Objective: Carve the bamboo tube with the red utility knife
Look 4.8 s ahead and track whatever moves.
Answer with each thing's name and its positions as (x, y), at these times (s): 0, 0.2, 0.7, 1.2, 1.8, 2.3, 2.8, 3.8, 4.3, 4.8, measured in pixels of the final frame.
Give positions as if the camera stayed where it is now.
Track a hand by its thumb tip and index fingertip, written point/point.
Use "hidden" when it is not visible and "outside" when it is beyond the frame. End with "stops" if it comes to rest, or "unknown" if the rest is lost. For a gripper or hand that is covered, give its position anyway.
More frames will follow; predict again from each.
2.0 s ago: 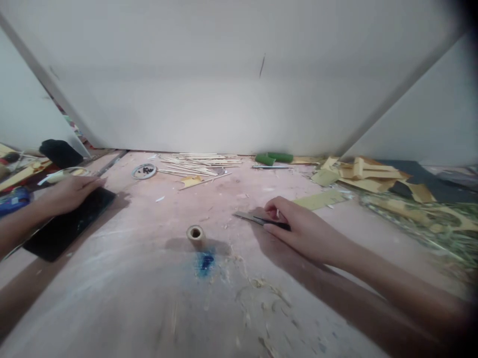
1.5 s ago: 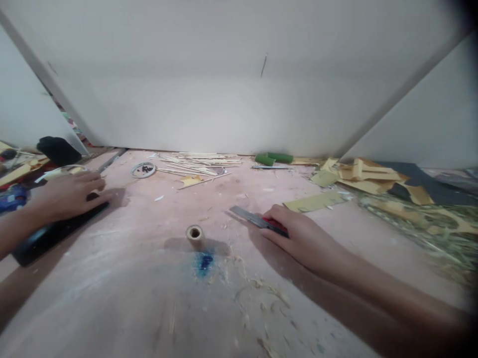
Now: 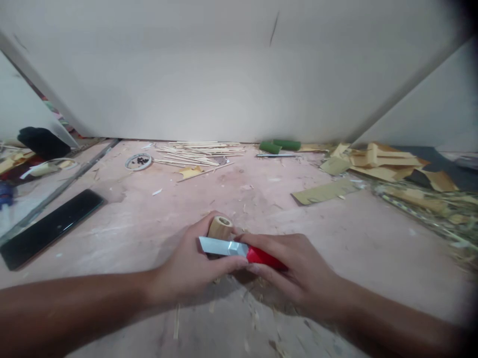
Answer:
red utility knife: (247, 253) (248, 251) (257, 228) (246, 247) (248, 245) (248, 244) (249, 247) (246, 250) stops
left hand: (251, 259)/(236, 235) (250, 255)/(232, 239) (245, 236)/(223, 243) (250, 257)/(235, 233) (248, 246)/(224, 242) (245, 251)/(230, 234) (249, 254)/(224, 245) (249, 259)/(232, 229) (252, 268)/(234, 232) (252, 264)/(234, 241)
right hand: (250, 264)/(235, 247) (251, 262)/(235, 240) (255, 238)/(249, 226) (251, 258)/(239, 241) (252, 249)/(245, 240) (252, 255)/(241, 237) (253, 258)/(238, 236) (249, 262)/(234, 242) (249, 265)/(237, 250) (249, 266)/(237, 250)

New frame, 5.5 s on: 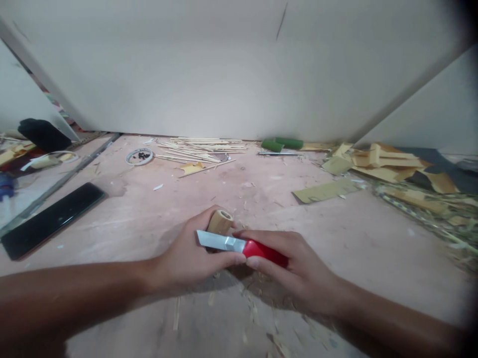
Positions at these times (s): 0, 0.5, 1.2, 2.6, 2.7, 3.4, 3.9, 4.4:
red utility knife: (244, 247) (248, 243) (246, 240) (248, 237) (245, 242) (248, 242) (251, 233) (246, 246)
left hand: (252, 258)/(235, 231) (251, 252)/(222, 239) (245, 246)/(231, 219) (244, 247)/(228, 223) (246, 251)/(231, 221) (247, 245)/(221, 239) (241, 243)/(228, 225) (250, 255)/(231, 237)
right hand: (247, 260)/(235, 247) (249, 254)/(238, 237) (248, 250)/(237, 231) (249, 248)/(237, 230) (247, 254)/(233, 232) (248, 248)/(242, 239) (251, 243)/(244, 234) (246, 258)/(232, 239)

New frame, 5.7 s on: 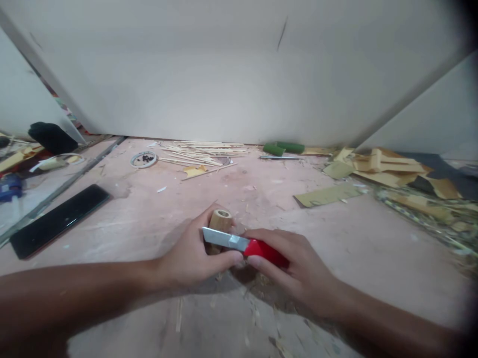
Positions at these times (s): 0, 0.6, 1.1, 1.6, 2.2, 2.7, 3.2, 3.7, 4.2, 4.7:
red utility knife: (247, 246) (247, 249) (248, 247) (251, 244) (254, 240) (249, 249) (249, 247) (249, 249) (250, 245) (273, 216)
left hand: (247, 255)/(234, 229) (251, 258)/(237, 234) (252, 256)/(234, 238) (252, 248)/(226, 239) (244, 248)/(231, 230) (250, 257)/(239, 238) (251, 256)/(241, 234) (252, 258)/(242, 237) (251, 252)/(228, 244) (240, 235)/(226, 237)
right hand: (250, 256)/(239, 237) (250, 257)/(240, 245) (250, 256)/(240, 240) (253, 252)/(249, 244) (253, 249)/(245, 237) (250, 259)/(238, 242) (250, 257)/(237, 238) (250, 259)/(235, 237) (252, 253)/(242, 237) (270, 220)/(268, 224)

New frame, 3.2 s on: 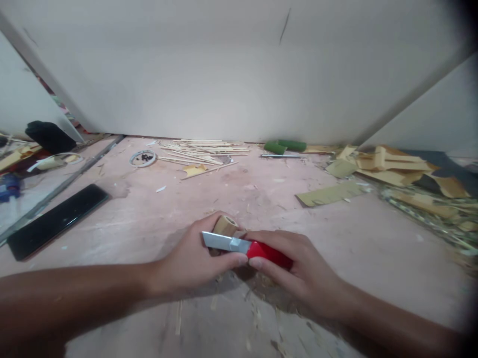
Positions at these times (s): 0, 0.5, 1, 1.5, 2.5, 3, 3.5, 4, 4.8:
red utility knife: (249, 249) (250, 250) (251, 246) (275, 216) (286, 223) (268, 242) (254, 247) (250, 249) (251, 244)
left hand: (252, 257)/(242, 235) (253, 260)/(243, 238) (252, 254)/(228, 245) (240, 236)/(227, 238) (230, 240)/(236, 228) (235, 235)/(237, 235) (244, 259)/(242, 229) (252, 260)/(242, 232) (251, 250)/(227, 242)
right hand: (251, 258)/(237, 238) (251, 260)/(236, 238) (253, 254)/(243, 238) (272, 220)/(269, 224) (276, 228)/(263, 220) (267, 252)/(263, 247) (255, 258)/(255, 248) (250, 259)/(246, 243) (254, 251)/(252, 238)

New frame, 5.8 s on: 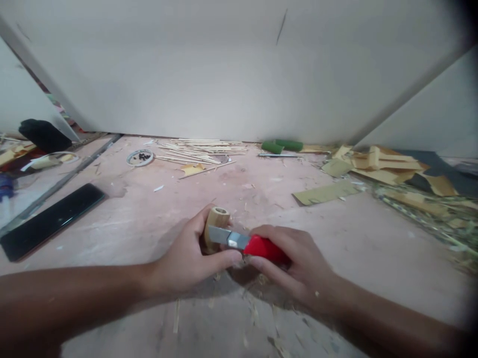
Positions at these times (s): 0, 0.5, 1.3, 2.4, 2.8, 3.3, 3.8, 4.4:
red utility knife: (247, 244) (244, 251) (251, 227) (246, 247) (247, 237) (246, 246) (244, 249) (245, 252)
left hand: (245, 253)/(231, 228) (251, 263)/(233, 239) (243, 231)/(224, 235) (249, 256)/(224, 243) (246, 239)/(226, 235) (246, 252)/(231, 229) (247, 262)/(234, 231) (250, 265)/(226, 242)
right hand: (251, 256)/(249, 244) (248, 265)/(240, 257) (256, 236)/(250, 232) (252, 259)/(243, 246) (250, 248)/(244, 236) (250, 257)/(241, 241) (248, 261)/(244, 253) (250, 264)/(241, 254)

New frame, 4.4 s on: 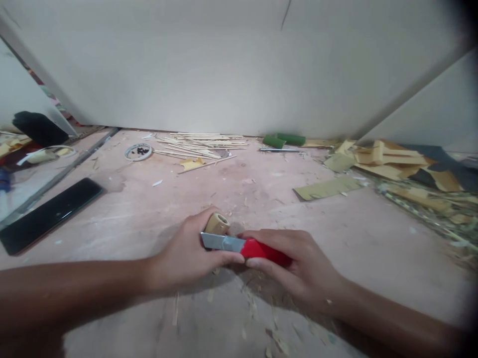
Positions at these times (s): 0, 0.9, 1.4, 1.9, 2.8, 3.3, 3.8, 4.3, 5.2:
red utility knife: (244, 247) (252, 229) (243, 245) (243, 248) (244, 245) (245, 250) (245, 248) (251, 232) (243, 246)
left hand: (249, 260)/(226, 237) (244, 236)/(227, 228) (249, 262)/(235, 219) (251, 262)/(242, 221) (251, 259)/(240, 214) (252, 263)/(233, 235) (249, 258)/(226, 237) (249, 241)/(226, 231) (251, 259)/(234, 231)
right hand: (249, 258)/(241, 249) (253, 240)/(248, 228) (247, 256)/(242, 245) (247, 260)/(240, 248) (246, 259)/(240, 250) (250, 262)/(240, 248) (252, 258)/(240, 236) (253, 244)/(245, 228) (246, 261)/(237, 242)

